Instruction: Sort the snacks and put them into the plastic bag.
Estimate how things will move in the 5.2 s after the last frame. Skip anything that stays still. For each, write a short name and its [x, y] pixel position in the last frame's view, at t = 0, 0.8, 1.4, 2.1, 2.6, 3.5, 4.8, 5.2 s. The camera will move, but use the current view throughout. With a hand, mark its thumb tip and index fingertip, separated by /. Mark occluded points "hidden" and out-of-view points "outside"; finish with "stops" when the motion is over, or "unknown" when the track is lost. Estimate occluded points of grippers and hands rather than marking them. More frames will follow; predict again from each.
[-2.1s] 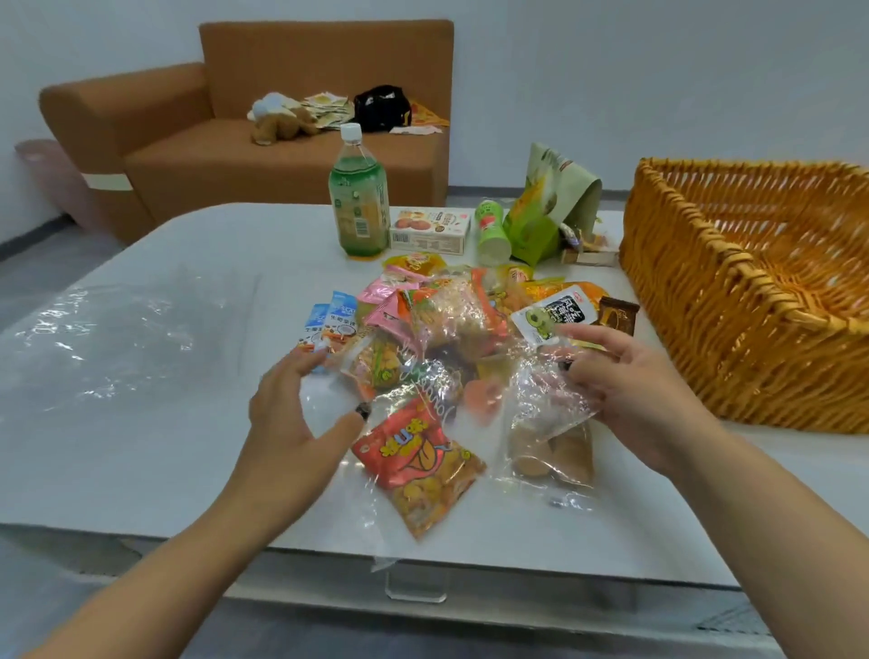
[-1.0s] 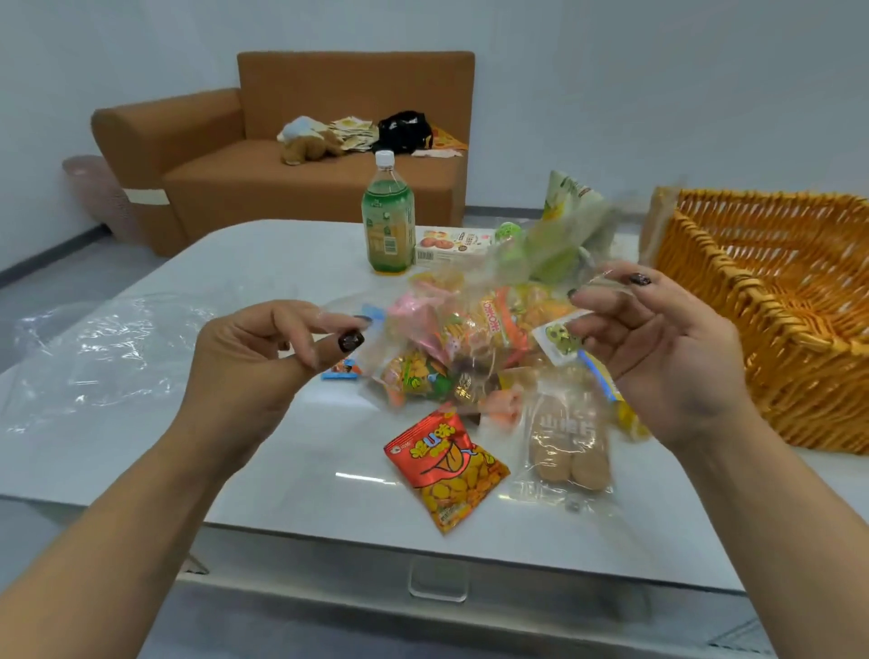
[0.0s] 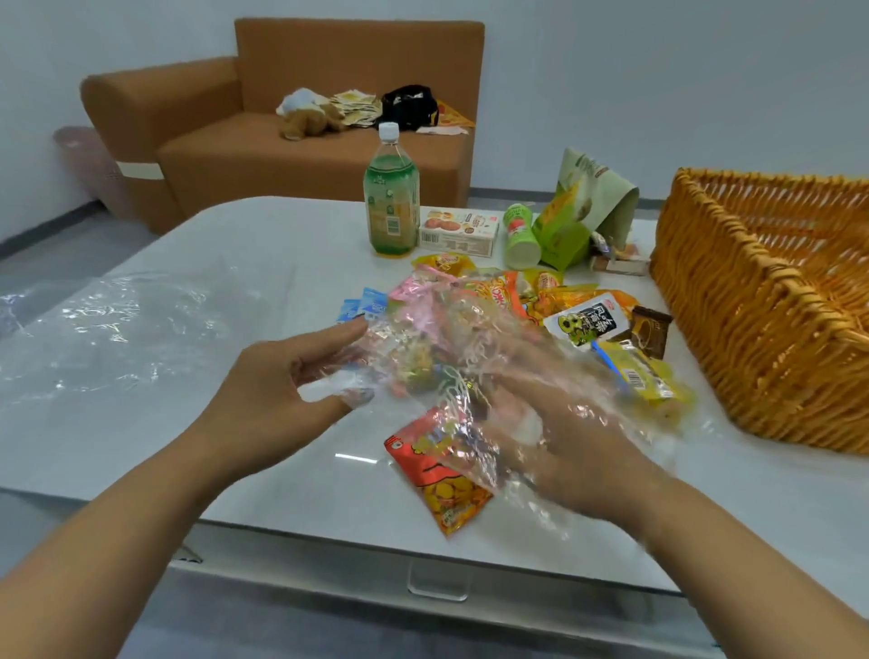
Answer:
clear plastic bag with white lettering: [502, 401] [550, 513] [568, 480] [415, 273] [426, 241] [433, 278] [605, 467] [601, 466]
yellow wrapped bread bun: [563, 302] [563, 302] [563, 302] [563, 302] [576, 302] [635, 281] hidden [488, 424]
left hand: [368, 397]/[369, 317] [416, 536]/[435, 394] [438, 511]/[444, 407] [363, 357]/[321, 335] [380, 329]/[356, 316] [379, 347]/[326, 313] [483, 492]/[477, 387] [495, 393]/[477, 360]
right hand: [459, 433]/[445, 382] [415, 470]/[390, 479] [430, 463]/[409, 451] [586, 324]/[566, 296] [574, 316]/[577, 309] [628, 284]/[648, 246] unknown

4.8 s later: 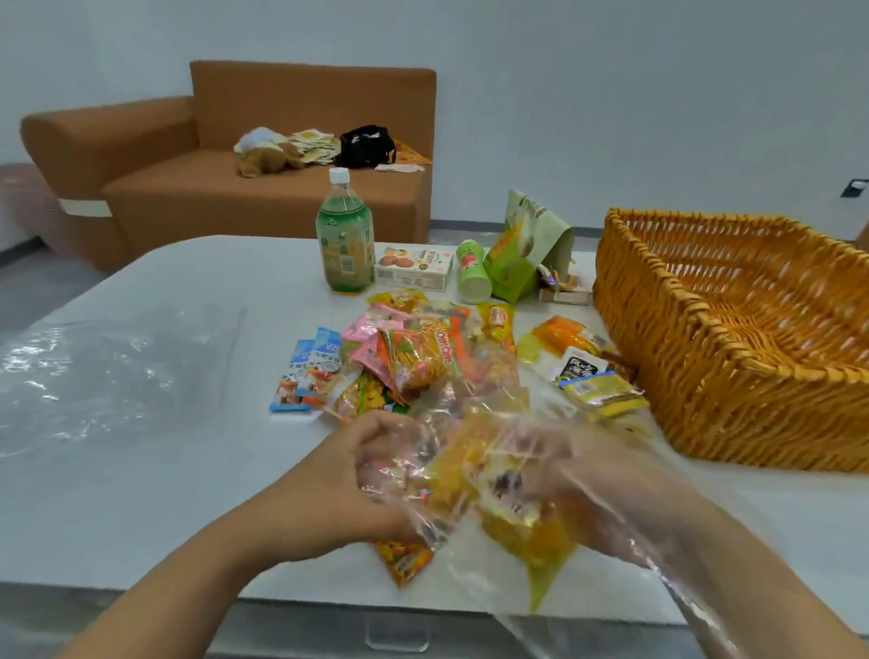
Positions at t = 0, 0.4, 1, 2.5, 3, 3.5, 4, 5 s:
clear plastic bag with white lettering: [543, 503] [541, 502] [443, 403] [335, 334] [352, 341] [342, 345] [308, 350] [451, 437]
yellow wrapped bread bun: hidden [434, 466] [341, 393] [240, 365] [255, 383] [239, 378] [216, 383] [318, 404]
yellow wrapped bread bun: [563, 337] [563, 337] [563, 337] [504, 366] [485, 413] [425, 447] [474, 405] [397, 376]
left hand: [428, 538]/[421, 429] [436, 436]/[423, 400] [369, 353]/[390, 356] [227, 322]/[249, 323] [248, 345]/[262, 335] [233, 340]/[245, 334] [218, 349]/[223, 344] [365, 410]/[373, 383]

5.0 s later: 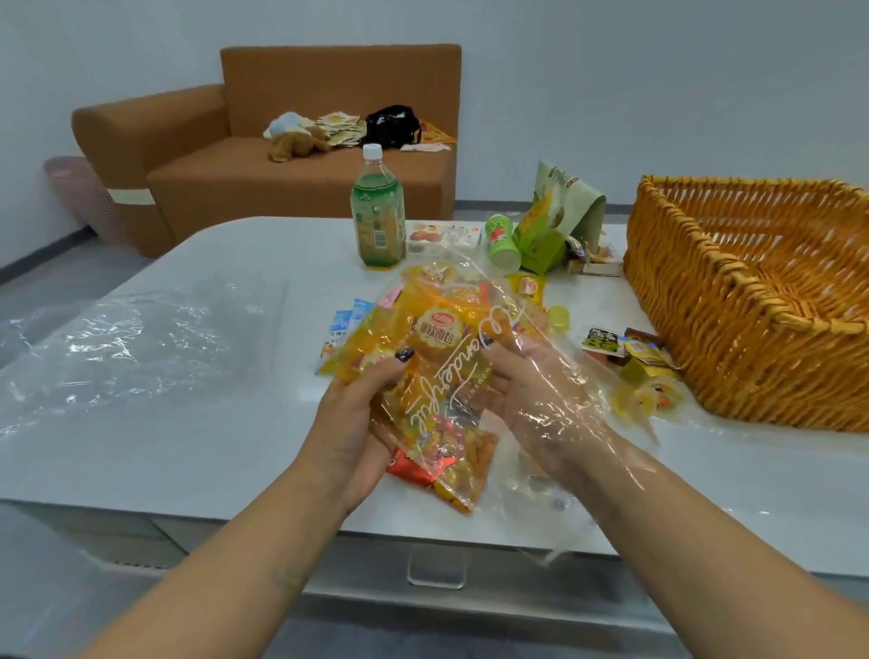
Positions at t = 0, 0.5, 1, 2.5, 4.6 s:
clear plastic bag with white lettering: [489, 387] [442, 343] [399, 303] [366, 317] [539, 426]
yellow wrapped bread bun: [367, 356] [326, 339] [284, 323] [240, 341] [471, 506]
yellow wrapped bread bun: [437, 333] [385, 313] [333, 293] [300, 318] [476, 417]
yellow wrapped bread bun: [527, 288] [527, 288] hidden [505, 358] [527, 353]

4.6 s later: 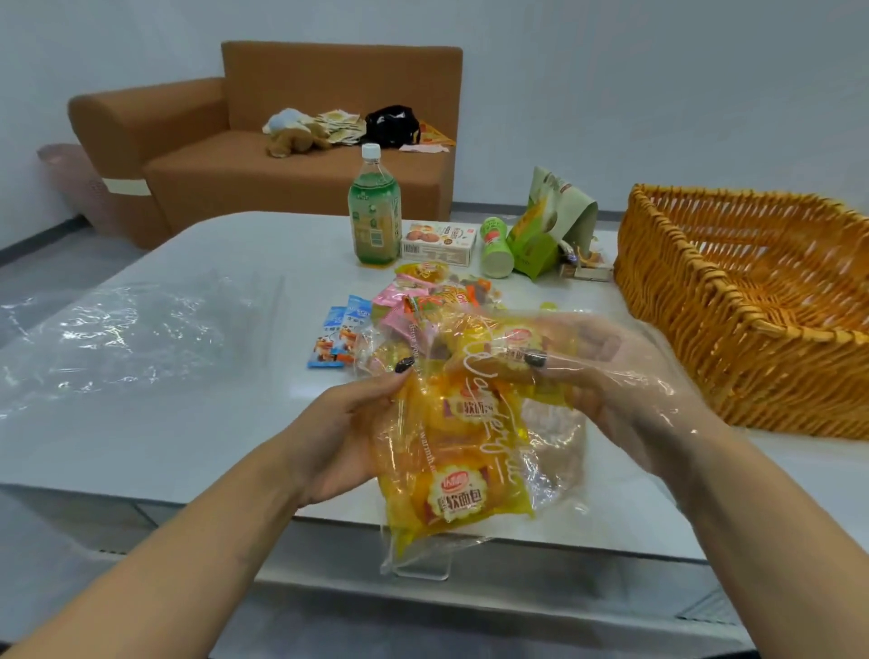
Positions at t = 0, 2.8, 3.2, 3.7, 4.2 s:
clear plastic bag with white lettering: [523, 421] [507, 439] [470, 390] [333, 277] [297, 274]
yellow wrapped bread bun: [455, 496] [419, 504] [380, 484] [310, 369] [290, 346]
yellow wrapped bread bun: [462, 410] [424, 422] [381, 402] [272, 316] [247, 304]
yellow wrapped bread bun: [513, 351] [426, 349] [371, 337] [236, 290] [203, 287]
orange striped snack packet: hidden [443, 310] [443, 310] [443, 310] [423, 300]
left hand: [424, 375]/[450, 372] [435, 363]/[452, 354] [372, 357]/[401, 367] [247, 299]/[291, 292] [222, 289]/[259, 284]
right hand: [524, 382]/[519, 330] [465, 424]/[475, 426] [479, 385]/[453, 362] [515, 349]/[515, 326] [433, 341]/[437, 313]

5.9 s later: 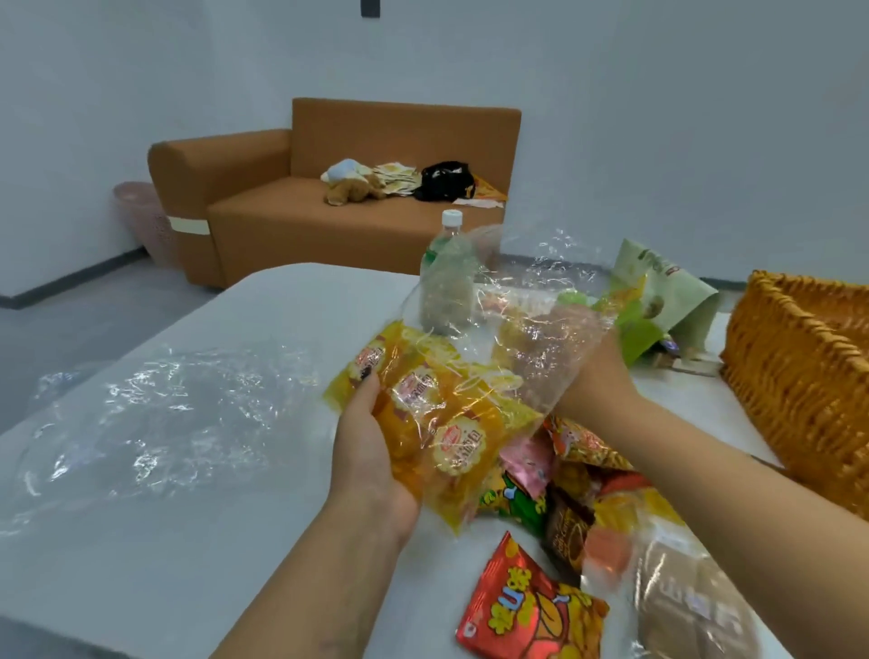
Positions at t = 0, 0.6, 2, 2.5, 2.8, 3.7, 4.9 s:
clear plastic bag with white lettering: [475, 353] [496, 400] [579, 602] [466, 458] [428, 447] [387, 335] [432, 396]
yellow wrapped bread bun: [462, 446] [437, 536] outside [381, 585] [376, 542] [359, 443] [373, 526]
yellow wrapped bread bun: [414, 390] [405, 440] [449, 563] [360, 486] [354, 462] [325, 379] [348, 437]
yellow wrapped bread bun: [367, 363] [368, 385] [456, 470] [340, 416] [325, 412] [290, 344] [319, 381]
yellow wrapped bread bun: [536, 347] [692, 560] [597, 650] [474, 470] [461, 449] [425, 338] [470, 412]
yellow wrapped bread bun: [523, 378] [523, 378] [523, 378] [523, 378] [523, 378] [523, 378] [697, 348]
left hand: [389, 363]/[429, 360] [383, 403]/[432, 399] [457, 499]/[470, 489] [337, 435]/[390, 427] [328, 421]/[365, 412] [295, 359]/[342, 344] [322, 395]/[371, 384]
right hand: [522, 392]/[540, 357] [666, 543]/[686, 520] [597, 658]/[559, 624] [680, 462]/[668, 460] [562, 482]/[580, 424] [467, 482]/[476, 426] [647, 351]/[660, 341]

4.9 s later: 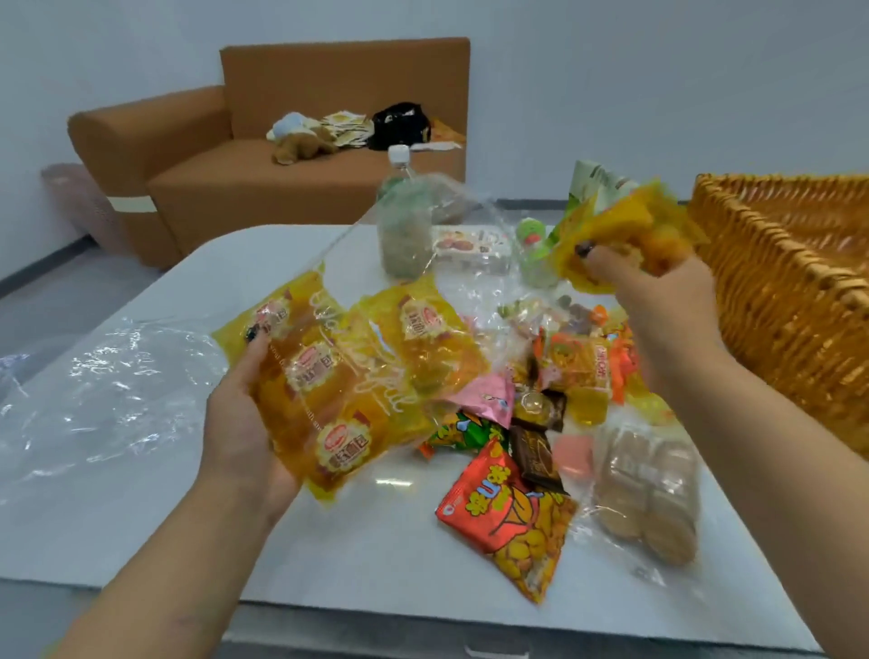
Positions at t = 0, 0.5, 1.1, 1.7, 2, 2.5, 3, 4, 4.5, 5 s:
clear plastic bag with white lettering: [387, 319] [523, 431] [549, 484] [548, 497] [522, 460] [578, 466] [652, 475] [593, 525] [602, 529] [618, 563]
yellow wrapped bread bun: [346, 443] [432, 553] [424, 589] [434, 599] [435, 569] hidden hidden [699, 622] [707, 617] [733, 654]
yellow wrapped bread bun: [310, 367] [413, 442] [419, 478] [421, 485] [417, 474] hidden hidden [602, 620] [609, 617] [628, 654]
yellow wrapped bread bun: [272, 317] [391, 360] [398, 397] [401, 408] [391, 404] hidden hidden [519, 632] [529, 632] outside
yellow wrapped bread bun: [425, 330] [560, 445] [564, 542] [570, 533] [569, 466] hidden hidden [653, 469] [651, 471] [670, 498]
yellow wrapped bread bun: [627, 238] [728, 365] [599, 429] [547, 443] [480, 369] hidden hidden [527, 488] [535, 489] [542, 516]
left hand: [276, 328]/[326, 316] [392, 386]/[440, 376] [396, 412]/[433, 412] [412, 434]/[438, 423] [422, 423]/[458, 418] unknown
right hand: [583, 247]/[597, 239] [756, 361]/[669, 354] [660, 494]/[584, 406] [541, 444]/[604, 488] [580, 354]/[572, 415] unknown

